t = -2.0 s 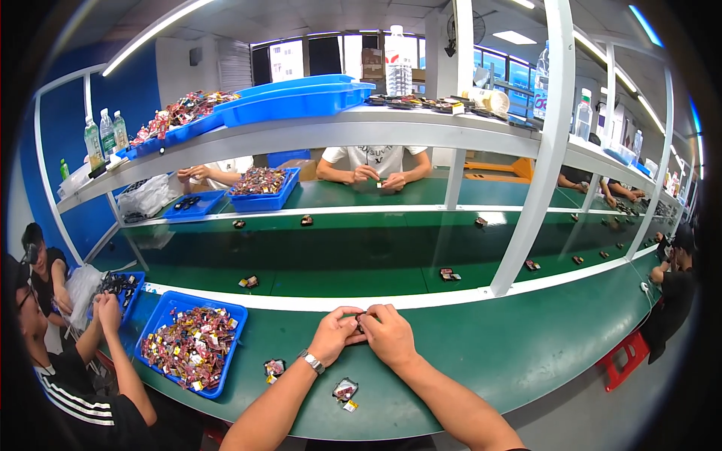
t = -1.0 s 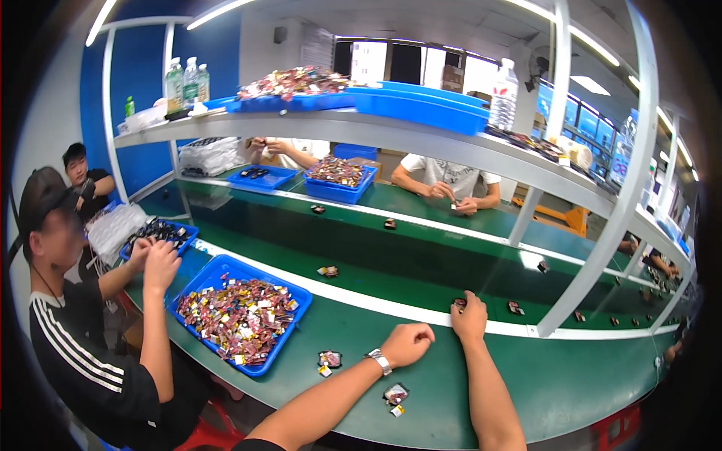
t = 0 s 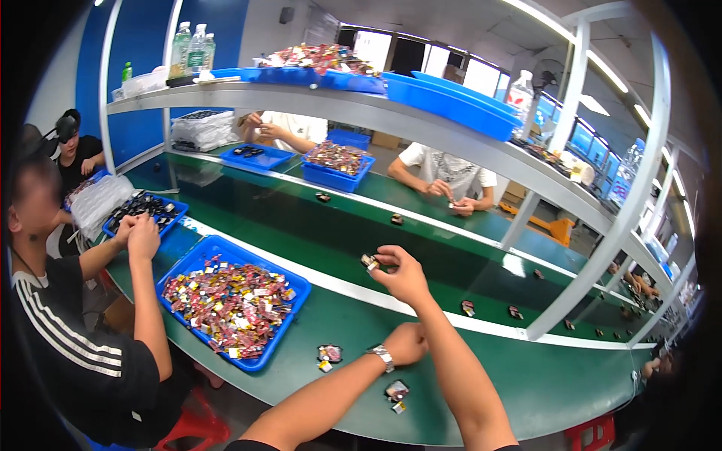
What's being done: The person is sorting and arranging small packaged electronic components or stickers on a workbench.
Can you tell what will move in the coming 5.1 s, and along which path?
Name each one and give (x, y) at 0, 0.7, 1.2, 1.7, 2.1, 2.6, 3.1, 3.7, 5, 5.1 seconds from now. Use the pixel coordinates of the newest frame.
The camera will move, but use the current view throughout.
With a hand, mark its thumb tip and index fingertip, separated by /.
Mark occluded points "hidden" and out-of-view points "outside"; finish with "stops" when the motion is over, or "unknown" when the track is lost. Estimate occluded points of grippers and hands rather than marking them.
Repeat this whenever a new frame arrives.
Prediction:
small black electronic module with wired battery: (370, 263) (450, 329) (445, 327) (440, 329) (440, 332) (437, 329) (434, 328) (435, 327) (424, 329) (426, 329)
left hand: (431, 337)/(432, 332) (414, 323)/(419, 319) (413, 327)/(420, 313) (413, 333)/(421, 318) (412, 331)/(420, 320) (411, 326)/(417, 318) stops
right hand: (372, 272)/(381, 252) (433, 337)/(436, 313) (427, 330)/(429, 323) (424, 334)/(424, 329) (423, 340)/(423, 336) (418, 335)/(418, 330) (417, 333)/(416, 328) (417, 334)/(417, 325) (421, 327)/(423, 323) (422, 327)/(424, 322)

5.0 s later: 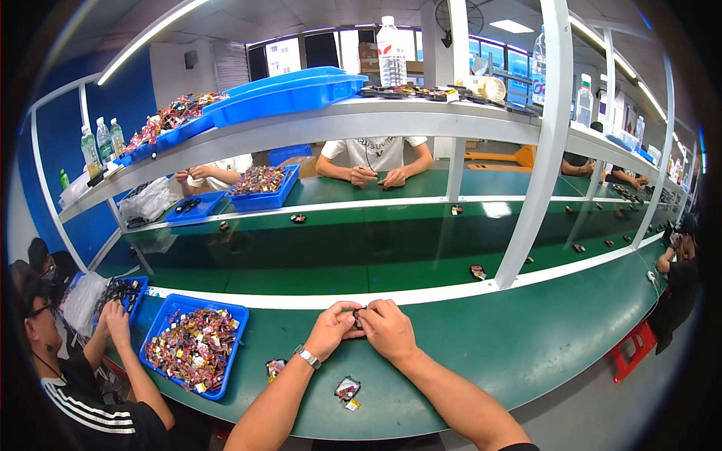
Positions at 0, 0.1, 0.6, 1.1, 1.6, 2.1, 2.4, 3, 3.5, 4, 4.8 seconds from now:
small black electronic module with wired battery: (358, 320) (357, 320) (380, 288) (419, 272) stops
small black electronic module with wired battery: (346, 390) (346, 390) (346, 390) (346, 390) (369, 333) (366, 327) (367, 328) (366, 330) (363, 327) (361, 325) (358, 318)
right hand: (363, 318)/(362, 313) (364, 318)/(363, 313) (377, 291)/(379, 280) (356, 366)/(352, 360) (377, 323)/(375, 319) (378, 334)/(371, 324) (372, 333)/(370, 326) (371, 333)/(369, 328) (366, 328)/(365, 323) (363, 329)/(360, 323) (357, 328)/(354, 320)

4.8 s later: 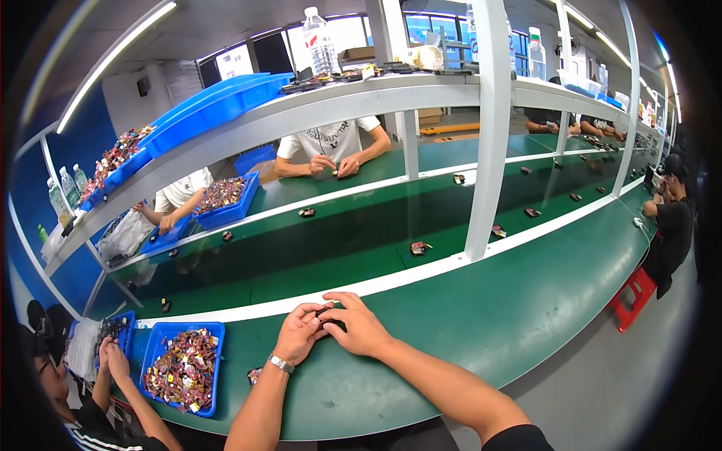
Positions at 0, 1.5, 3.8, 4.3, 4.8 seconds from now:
small black electronic module with wired battery: (324, 315) (325, 324) (405, 255) stops
small black electronic module with wired battery: (255, 375) (255, 375) (255, 375) (261, 377) (362, 307)
right hand: (328, 324)/(323, 317) (337, 311)/(335, 305) (362, 302)/(358, 297) (264, 387)/(250, 360) (356, 323)/(349, 296)

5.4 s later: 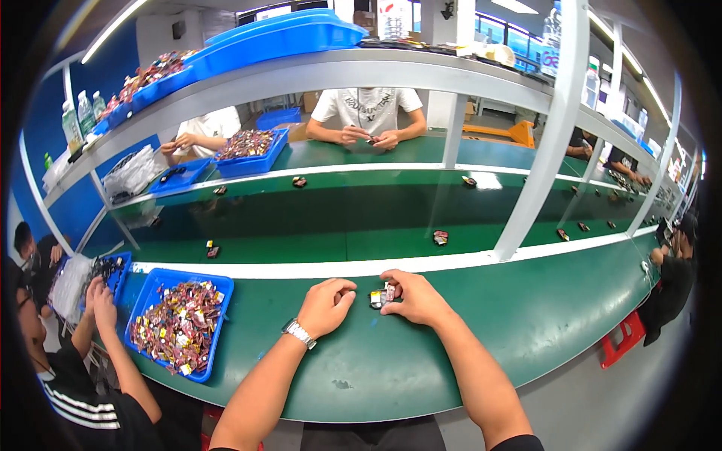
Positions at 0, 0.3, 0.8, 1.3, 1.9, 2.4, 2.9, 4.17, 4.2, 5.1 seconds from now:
small black electronic module with wired battery: (387, 294) (368, 305) (360, 303) (358, 299) (364, 303) (359, 297) (358, 293) stops
left hand: (351, 294)/(352, 288) (358, 297)/(367, 296) (355, 297)/(364, 283) (356, 299)/(364, 286) (357, 305)/(365, 289) (353, 295)/(359, 286) (350, 294)/(354, 284) (349, 288)/(354, 276) stops
right hand: (384, 313)/(387, 276) (374, 319)/(367, 284) (370, 302)/(367, 296) (364, 310)/(360, 305) (367, 310)/(365, 305) (362, 303)/(359, 297) (358, 305)/(354, 295) (364, 291)/(363, 284) stops

